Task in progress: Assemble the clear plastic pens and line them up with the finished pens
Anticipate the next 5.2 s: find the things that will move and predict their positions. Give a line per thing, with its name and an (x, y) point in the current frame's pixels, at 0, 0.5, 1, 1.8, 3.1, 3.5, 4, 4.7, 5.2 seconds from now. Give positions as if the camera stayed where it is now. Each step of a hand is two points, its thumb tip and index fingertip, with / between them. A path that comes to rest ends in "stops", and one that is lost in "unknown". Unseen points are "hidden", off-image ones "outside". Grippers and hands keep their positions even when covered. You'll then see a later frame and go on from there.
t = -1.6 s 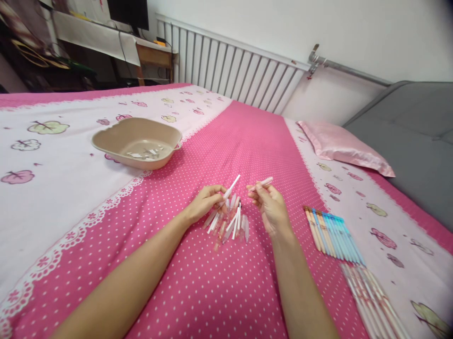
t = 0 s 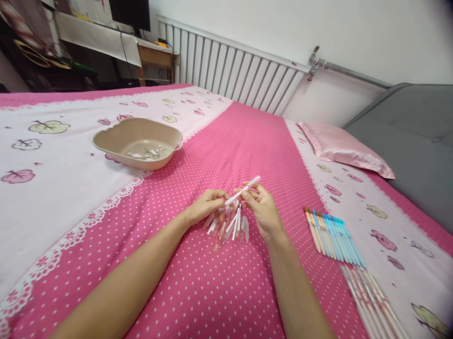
left hand: (228, 207)/(231, 207) (228, 207)/(231, 208) (225, 206)/(231, 209) (230, 212)/(232, 210) (235, 210)/(233, 208) stops

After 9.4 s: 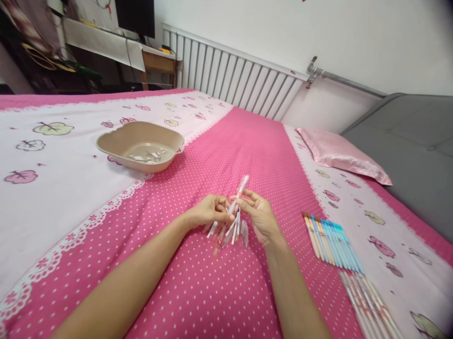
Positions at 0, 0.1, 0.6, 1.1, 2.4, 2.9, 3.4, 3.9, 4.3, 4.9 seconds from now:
white pen core with pale pink grip: (234, 203) (234, 203) (233, 203) (231, 201) (266, 243) (269, 249) (314, 281) (374, 329) (370, 325) (366, 331)
clear pink patterned pen barrel: (243, 186) (243, 186) (242, 186) (239, 183) (261, 227) (263, 229) (305, 253) (363, 298) (360, 294) (356, 303)
left hand: (237, 221)/(232, 215) (237, 221)/(231, 215) (237, 221)/(228, 214) (236, 215)/(227, 209) (191, 224)/(188, 207) (192, 224)/(189, 207) (194, 221)/(190, 204) stops
right hand: (236, 200)/(240, 191) (235, 200)/(239, 192) (234, 200)/(238, 192) (230, 199)/(235, 192) (267, 248)/(267, 246) (272, 258)/(270, 254) (320, 293)/(314, 286) outside/(369, 336) (373, 337)/(366, 333) (368, 333)/(368, 334)

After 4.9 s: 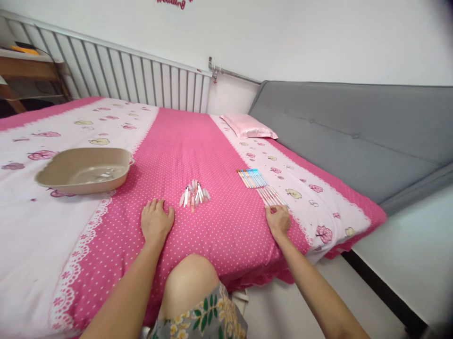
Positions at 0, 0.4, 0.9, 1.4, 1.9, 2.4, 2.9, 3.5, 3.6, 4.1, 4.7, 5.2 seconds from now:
right hand: (268, 206)/(271, 208) (269, 208)/(271, 210) (270, 208)/(271, 210) (270, 209)/(272, 210) (270, 213)/(279, 210) (269, 213)/(279, 210) (270, 215)/(280, 210) (250, 203)/(260, 194) (235, 197)/(243, 189) (193, 198)/(198, 187) (191, 203)/(193, 192) (191, 202)/(193, 192)

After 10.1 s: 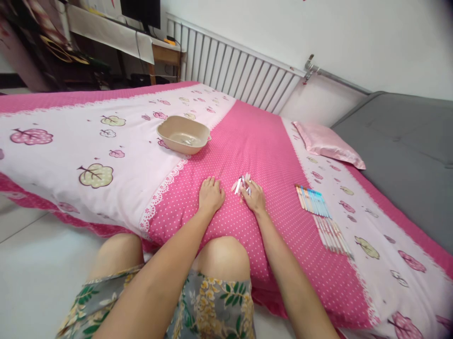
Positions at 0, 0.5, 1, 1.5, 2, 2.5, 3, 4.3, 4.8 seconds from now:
right hand: (241, 188)/(244, 179) (242, 187)/(244, 179) (242, 187)/(244, 179) (242, 187)/(244, 179) (242, 187)/(244, 179) (242, 187)/(244, 179) (241, 187)/(244, 180) (247, 182)/(248, 177) (253, 169)/(251, 168)

